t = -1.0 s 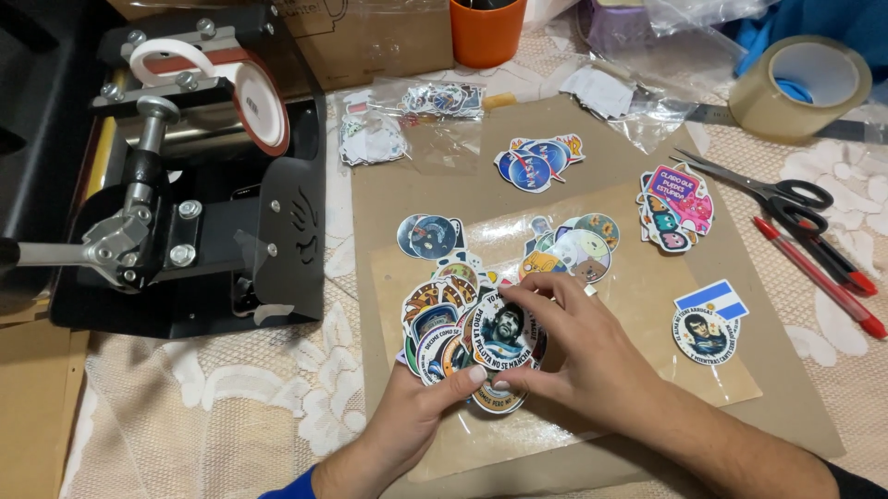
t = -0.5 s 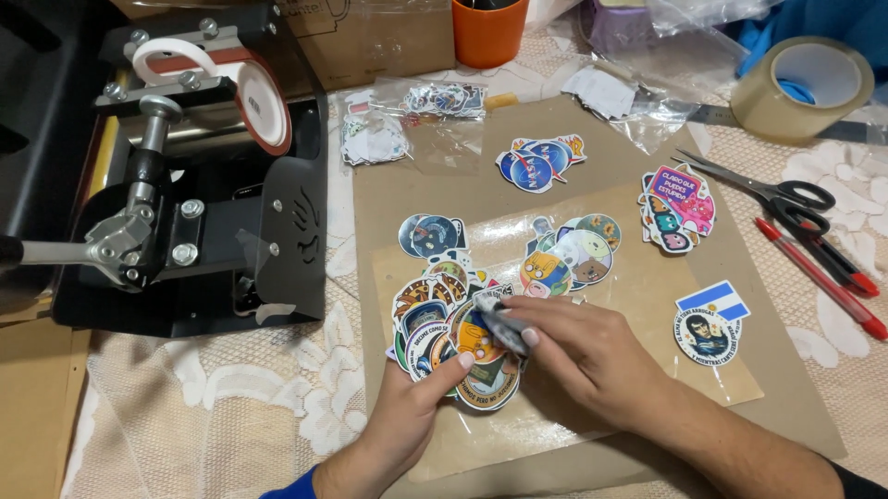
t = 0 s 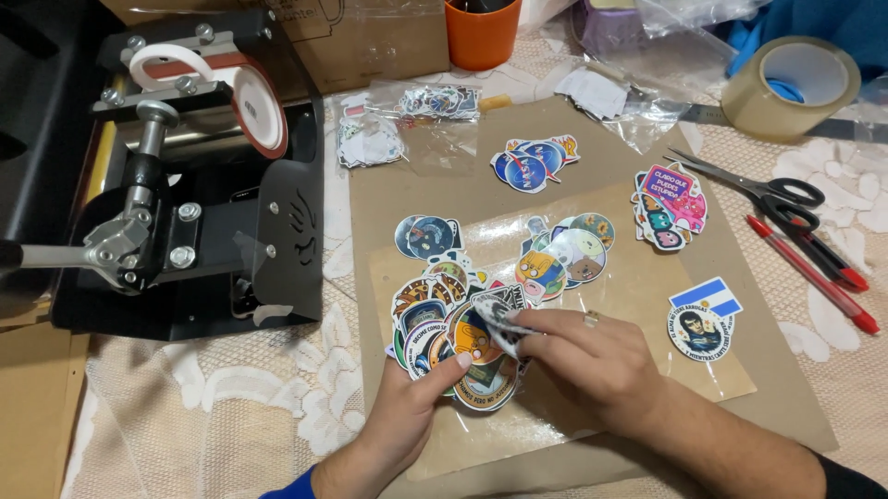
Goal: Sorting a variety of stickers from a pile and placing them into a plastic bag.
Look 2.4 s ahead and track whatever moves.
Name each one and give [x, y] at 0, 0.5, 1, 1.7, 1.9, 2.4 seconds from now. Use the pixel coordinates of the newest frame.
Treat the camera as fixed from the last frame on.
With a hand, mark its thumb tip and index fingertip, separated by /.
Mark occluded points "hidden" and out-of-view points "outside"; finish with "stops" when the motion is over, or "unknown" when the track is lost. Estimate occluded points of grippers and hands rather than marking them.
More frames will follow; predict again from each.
fanned bunch of assorted stickers: [448, 342] [452, 348] [450, 338] [443, 330] [445, 332] [436, 319]
round portrait sticker with black lettering: [501, 328] [505, 357] [744, 295] [725, 326] stops
round sticker with three cartoon bears: hidden hidden [510, 344] [506, 326] [504, 332] [538, 360]
left hand: [470, 355]/[459, 311] [475, 360]/[467, 315] [467, 354]/[452, 303] [459, 348]/[449, 302] [466, 352]/[457, 305] [449, 336]/[436, 292]
right hand: [534, 349]/[521, 343] [512, 361]/[503, 336] [758, 323]/[750, 313] [533, 337]/[538, 319] [513, 350]/[504, 313] [564, 373]/[550, 367]

